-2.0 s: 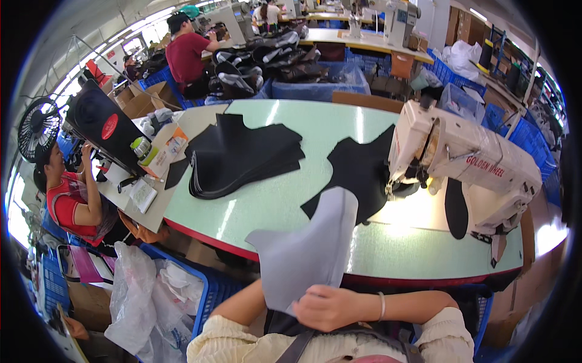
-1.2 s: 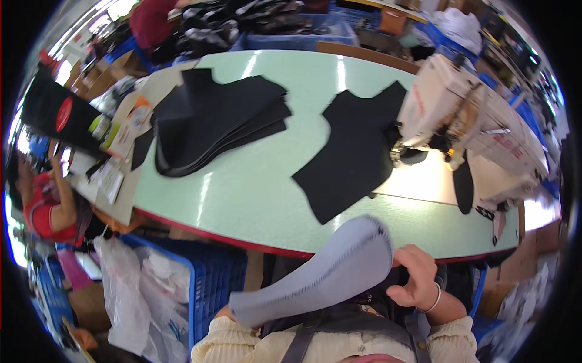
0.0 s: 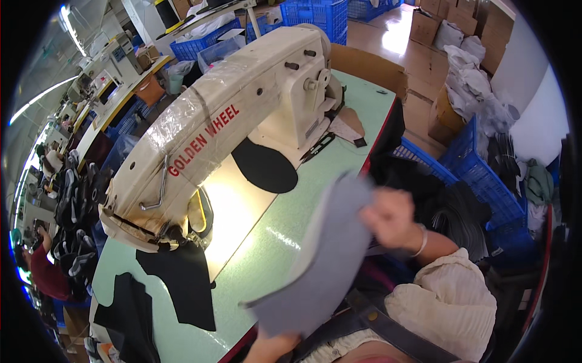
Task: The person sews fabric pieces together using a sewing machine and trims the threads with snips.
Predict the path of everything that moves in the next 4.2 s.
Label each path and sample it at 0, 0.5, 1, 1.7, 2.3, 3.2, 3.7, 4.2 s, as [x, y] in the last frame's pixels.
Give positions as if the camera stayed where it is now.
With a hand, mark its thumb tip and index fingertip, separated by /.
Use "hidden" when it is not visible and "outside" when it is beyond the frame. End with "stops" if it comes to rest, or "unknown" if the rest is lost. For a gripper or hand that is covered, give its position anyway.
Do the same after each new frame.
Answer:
black fabric upper with gray lining: [182, 280] [182, 280] [171, 265] [168, 254] [177, 250] stops
left hand: [301, 322]/[303, 307] [214, 339]/[199, 302] [194, 311]/[200, 285] [201, 277]/[202, 270] [210, 269]/[206, 254] [218, 273]/[211, 253] stops
right hand: [370, 200]/[386, 208] [387, 76]/[383, 65] [221, 190]/[212, 193] [229, 224]/[217, 234] [232, 227]/[223, 229] [238, 247]/[219, 245] [240, 247]/[220, 247] [232, 248]/[216, 244]

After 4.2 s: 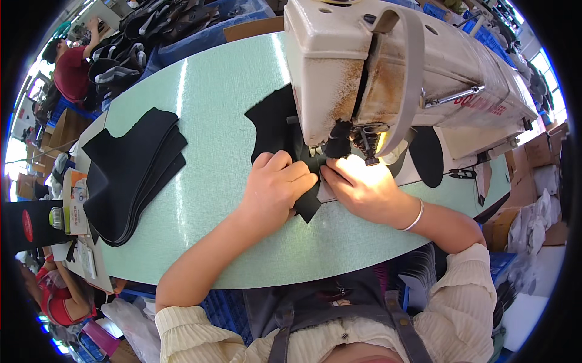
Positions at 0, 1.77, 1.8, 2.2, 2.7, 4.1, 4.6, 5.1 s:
black fabric upper with gray lining: [286, 136] [288, 129] [288, 129] [305, 105] [317, 89] [293, 134] [297, 130] [292, 121]
left hand: [294, 198]/[312, 179] [304, 194]/[316, 183] [304, 192]/[316, 182] [327, 170]/[328, 166] [337, 148]/[332, 137] [300, 178]/[310, 170] [300, 170]/[309, 163] [296, 161]/[305, 154]
right hand: [339, 186]/[329, 169] [344, 190]/[338, 174] [344, 190]/[337, 174] [351, 171]/[340, 155] [370, 130]/[350, 118] [353, 177]/[338, 160] [341, 186]/[331, 168] [339, 182]/[324, 163]

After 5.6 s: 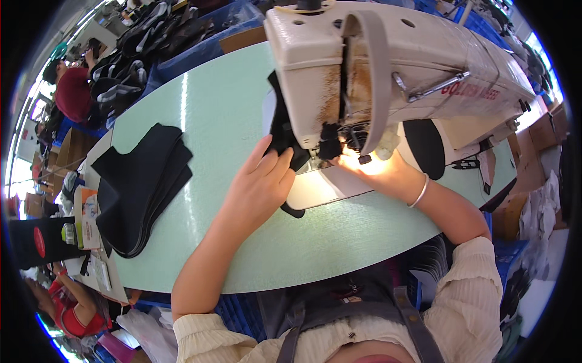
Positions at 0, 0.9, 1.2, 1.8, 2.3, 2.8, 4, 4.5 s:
black fabric upper with gray lining: [282, 127] [282, 124] [282, 126] [291, 142] [294, 144] [284, 124] [278, 104] [278, 104]
black fabric upper with gray lining: [136, 183] [136, 183] [136, 183] [136, 183] [136, 183] [136, 183] [132, 181] [114, 168]
black oval fabric sole: [425, 148] [425, 148] [425, 148] [425, 148] [425, 148] [425, 148] [425, 148] [433, 158]
left hand: [280, 179]/[280, 175] [301, 185]/[300, 186] [302, 187]/[301, 185] [296, 201]/[307, 191] [304, 200]/[315, 182] [303, 187]/[309, 167] [170, 171]/[148, 160] [114, 177]/[119, 185]
right hand: [339, 164]/[338, 153] [340, 169]/[332, 158] [342, 170]/[338, 164] [360, 181]/[354, 173] [352, 186]/[337, 172] [353, 175]/[335, 160] [417, 113]/[416, 99] [405, 115]/[410, 109]

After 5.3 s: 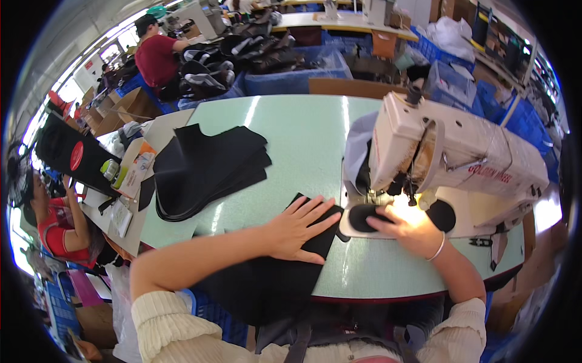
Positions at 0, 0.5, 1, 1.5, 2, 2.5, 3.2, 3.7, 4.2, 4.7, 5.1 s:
black fabric upper with gray lining: [268, 268] [331, 261] [339, 259] [341, 252] [339, 250] [340, 247] [331, 235] [335, 225] [335, 212] [330, 200] [332, 187]
black oval fabric sole: [402, 216] [428, 211] [432, 221] [434, 216] [438, 215] [437, 213] [407, 255] [391, 263] [386, 254] [387, 238] [385, 227]
left hand: [316, 260]/[336, 217] [356, 263]/[361, 218] [361, 261]/[367, 216] [363, 256]/[367, 211] [363, 249]/[366, 211] [356, 263]/[365, 214] [341, 291]/[365, 230] [344, 281]/[368, 222] [347, 297]/[356, 268] [339, 278]/[342, 276] [336, 256]/[341, 255]
right hand: [392, 228]/[375, 219] [389, 229]/[380, 212] [389, 231]/[384, 215] [391, 228]/[386, 213] [389, 220]/[385, 208] [389, 218]/[386, 205] [385, 231]/[382, 212] [377, 245]/[378, 219] [380, 243]/[377, 224] [386, 234]/[380, 219] [387, 230]/[381, 216]

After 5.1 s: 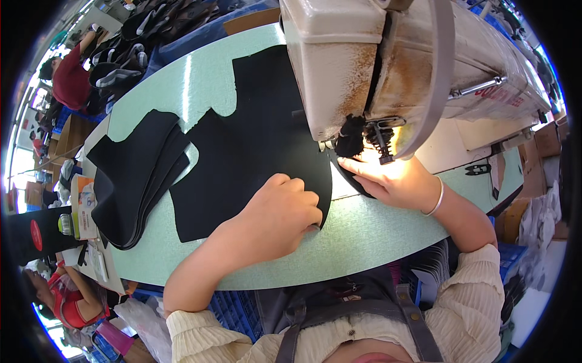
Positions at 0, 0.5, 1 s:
black fabric upper with gray lining: [257, 156] [251, 137] [247, 131]
black oval fabric sole: [355, 177] [347, 164] [342, 155]
left hand: [302, 230]/[308, 228] [305, 205]/[309, 205] [301, 187]/[312, 183]
right hand: [359, 179]/[345, 163] [359, 173]/[348, 156] [359, 170]/[359, 156]

